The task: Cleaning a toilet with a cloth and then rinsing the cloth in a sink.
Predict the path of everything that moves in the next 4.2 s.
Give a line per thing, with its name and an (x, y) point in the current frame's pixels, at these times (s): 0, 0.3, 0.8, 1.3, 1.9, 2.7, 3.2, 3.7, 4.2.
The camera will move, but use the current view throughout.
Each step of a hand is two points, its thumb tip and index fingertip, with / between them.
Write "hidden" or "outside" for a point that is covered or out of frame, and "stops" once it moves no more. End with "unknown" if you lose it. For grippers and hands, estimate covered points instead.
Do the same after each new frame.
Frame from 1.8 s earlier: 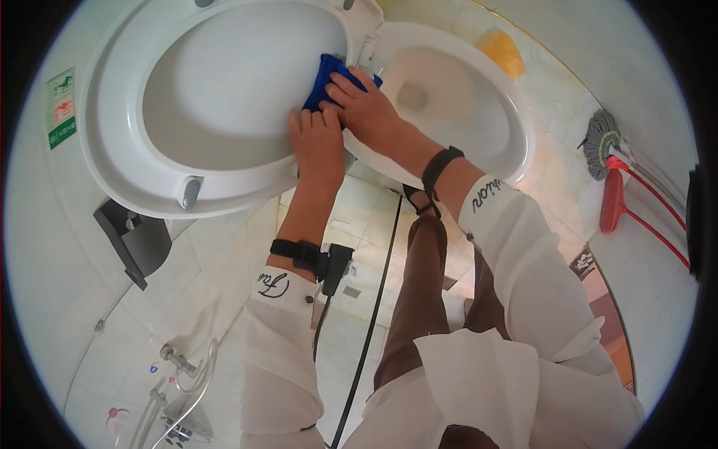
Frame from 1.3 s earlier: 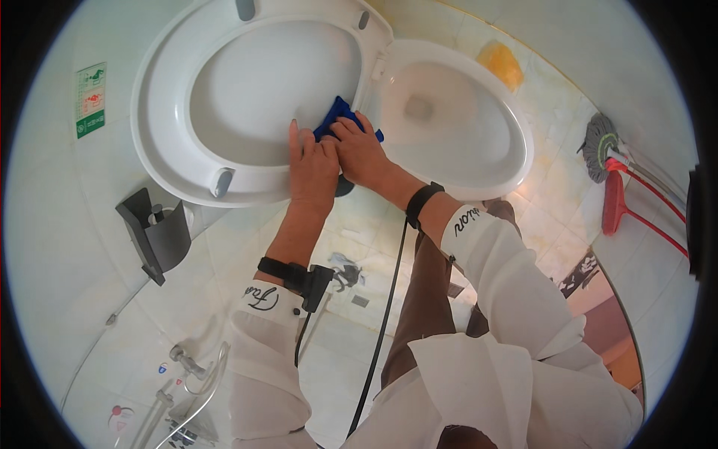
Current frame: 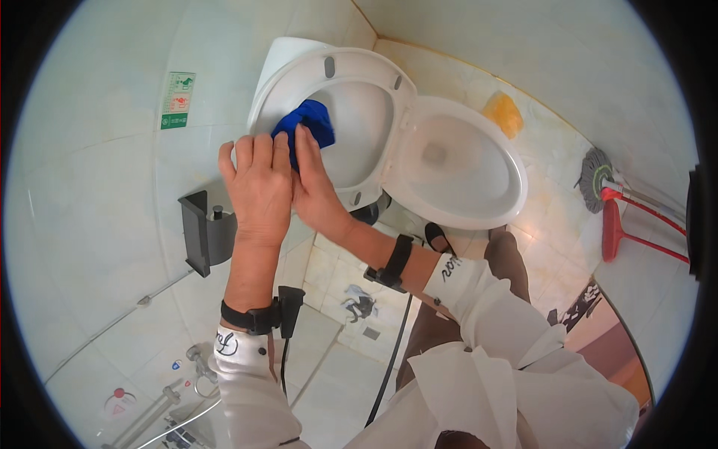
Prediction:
blue cloth: (304, 126) (299, 128) (309, 61) (338, 49) (379, 62) (397, 82) (406, 85) (400, 98) (324, 95)
left hand: (276, 163)/(277, 136) (269, 181)/(271, 159) (283, 123)/(281, 108) (313, 86)/(316, 69) (355, 77)/(364, 62) (376, 92)/(385, 74) (390, 100)/(396, 84) (389, 122)/(393, 112) (363, 114)/(355, 110)
right hand: (280, 172)/(290, 132) (287, 180)/(277, 152) (304, 114)/(291, 100) (340, 85)/(320, 71) (378, 79)/(367, 63) (392, 100)/(394, 75) (394, 107)/(401, 84) (397, 114)/(395, 97) (359, 105)/(341, 104)

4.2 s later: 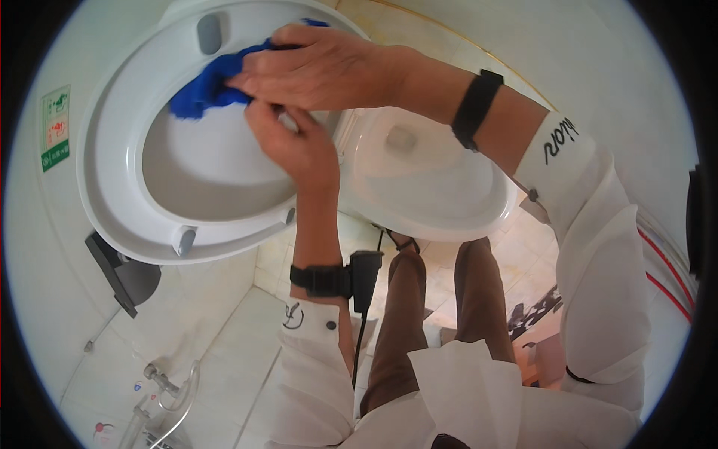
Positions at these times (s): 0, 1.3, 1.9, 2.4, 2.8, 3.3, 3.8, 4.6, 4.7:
blue cloth: (230, 79) (325, 133) (288, 179) (213, 197) (315, 233) (467, 223) (565, 189) (505, 113) (499, 107)
white toilet seat ring: (224, 132) (224, 132) (224, 132) (245, 126) (321, 158) (443, 191) (436, 172) (426, 163) (426, 163)
left hand: (293, 103)/(280, 97) (314, 179)/(312, 169) (278, 209)/(274, 197) (147, 227)/(115, 196) (293, 314)/(237, 302) (486, 310)/(510, 291) (500, 255)/(515, 238) (475, 205)/(469, 178) (470, 192)/(457, 163)
right hand: (285, 92)/(255, 92) (329, 173)/(315, 151) (279, 209)/(278, 175) (212, 232)/(201, 172) (300, 281)/(288, 205) (508, 236)/(487, 213) (581, 193)/(567, 178) (497, 121)/(507, 94) (495, 120)/(504, 89)

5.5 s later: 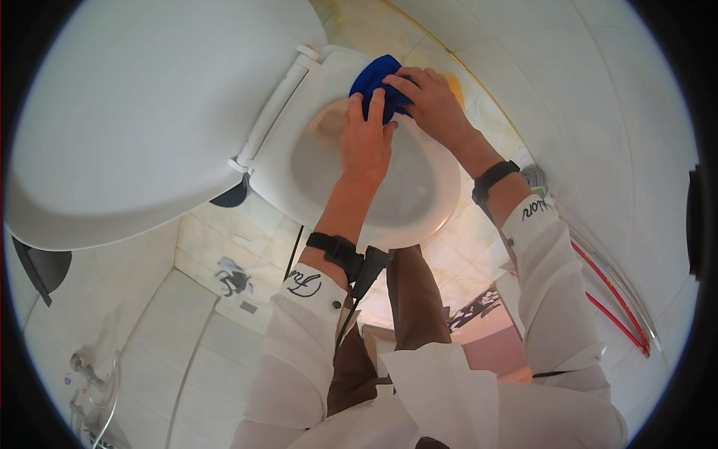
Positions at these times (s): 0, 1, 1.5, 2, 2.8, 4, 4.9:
blue cloth: (380, 86) (366, 75) (419, 112) (444, 163) (443, 187) (358, 219) (285, 164)
left hand: (392, 126)/(381, 92) (359, 105)/(355, 87) (412, 135)/(410, 115) (430, 184)/(440, 164) (427, 209)/(436, 191) (353, 239)/(343, 227) (275, 185)/(262, 169)
right hand: (402, 108)/(387, 82) (383, 87)/(357, 72) (430, 132)/(415, 105) (450, 187)/(445, 156) (450, 204)/(442, 182) (370, 232)/(350, 216) (292, 177)/(270, 162)

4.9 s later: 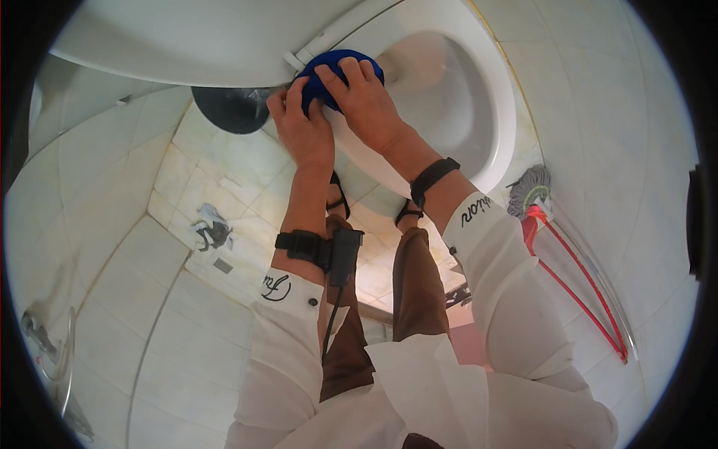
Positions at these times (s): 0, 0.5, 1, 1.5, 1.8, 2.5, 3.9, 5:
blue cloth: (338, 79) (347, 55) (421, 12) (378, 14) (338, 40) (432, 11) (390, 160) (487, 113)
left hand: (316, 101)/(306, 78) (335, 95)/(320, 80) (393, 49)/(399, 15) (356, 73)/(350, 38) (325, 107)/(308, 79) (395, 47)/(404, 14) (382, 204)/(374, 182) (479, 144)/(471, 115)
right hand: (339, 96)/(322, 70) (357, 76)/(321, 71) (412, 38)/(409, 0) (351, 41)/(348, 16) (312, 83)/(303, 60) (399, 31)/outside (388, 199)/(378, 186) (477, 137)/(503, 100)

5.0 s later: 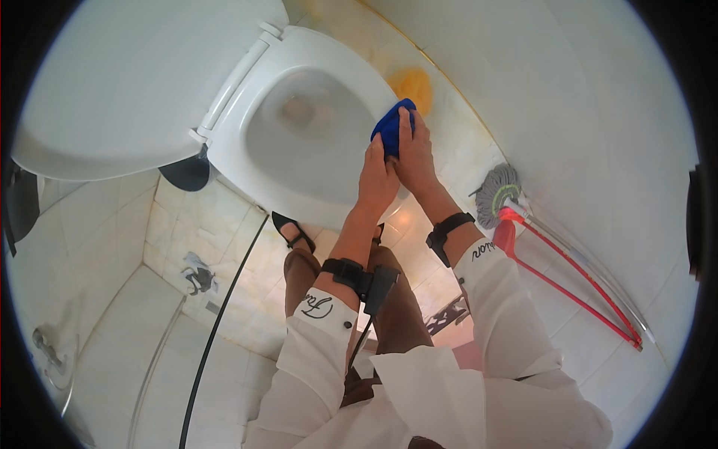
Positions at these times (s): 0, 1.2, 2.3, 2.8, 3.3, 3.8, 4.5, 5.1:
blue cloth: (393, 127) (315, 63) (240, 104) (207, 126) (157, 115) (115, 51) outside outside
left hand: (390, 160)/(377, 133) (331, 81)/(308, 78) (239, 154)/(221, 137) (207, 146)/(195, 129) (165, 140)/(147, 124) (136, 72)/(123, 40) (238, 7)/outside (189, 44)/(162, 30)
right hand: (392, 153)/(404, 108) (336, 79)/(326, 35) (238, 127)/(233, 103) (216, 133)/(221, 133) (168, 116)/(168, 125) (137, 24)/(125, 42) outside (186, 11)/(152, 19)

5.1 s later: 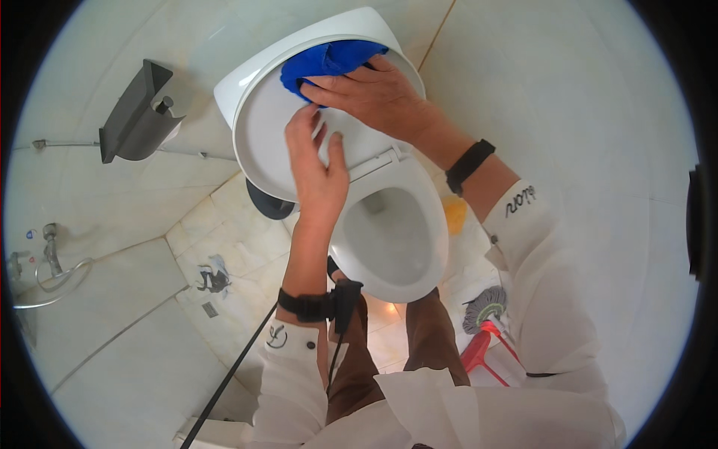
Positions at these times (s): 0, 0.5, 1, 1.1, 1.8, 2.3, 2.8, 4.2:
blue cloth: (329, 65) (393, 63) (407, 96) (405, 102) (402, 131) (388, 150) (347, 171) (382, 129)
left hand: (332, 139)/(314, 107) (406, 126)/(388, 85) (413, 146)/(402, 115) (410, 150)/(400, 120) (398, 164)/(383, 140) (373, 179)/(363, 154) (332, 202)/(321, 181) (360, 151)/(368, 131)
right hand: (341, 98)/(310, 89) (402, 98)/(382, 84) (412, 125)/(395, 109) (409, 130)/(393, 114) (401, 154)/(391, 138) (382, 166)/(383, 144) (339, 193)/(337, 171) (376, 150)/(393, 118)

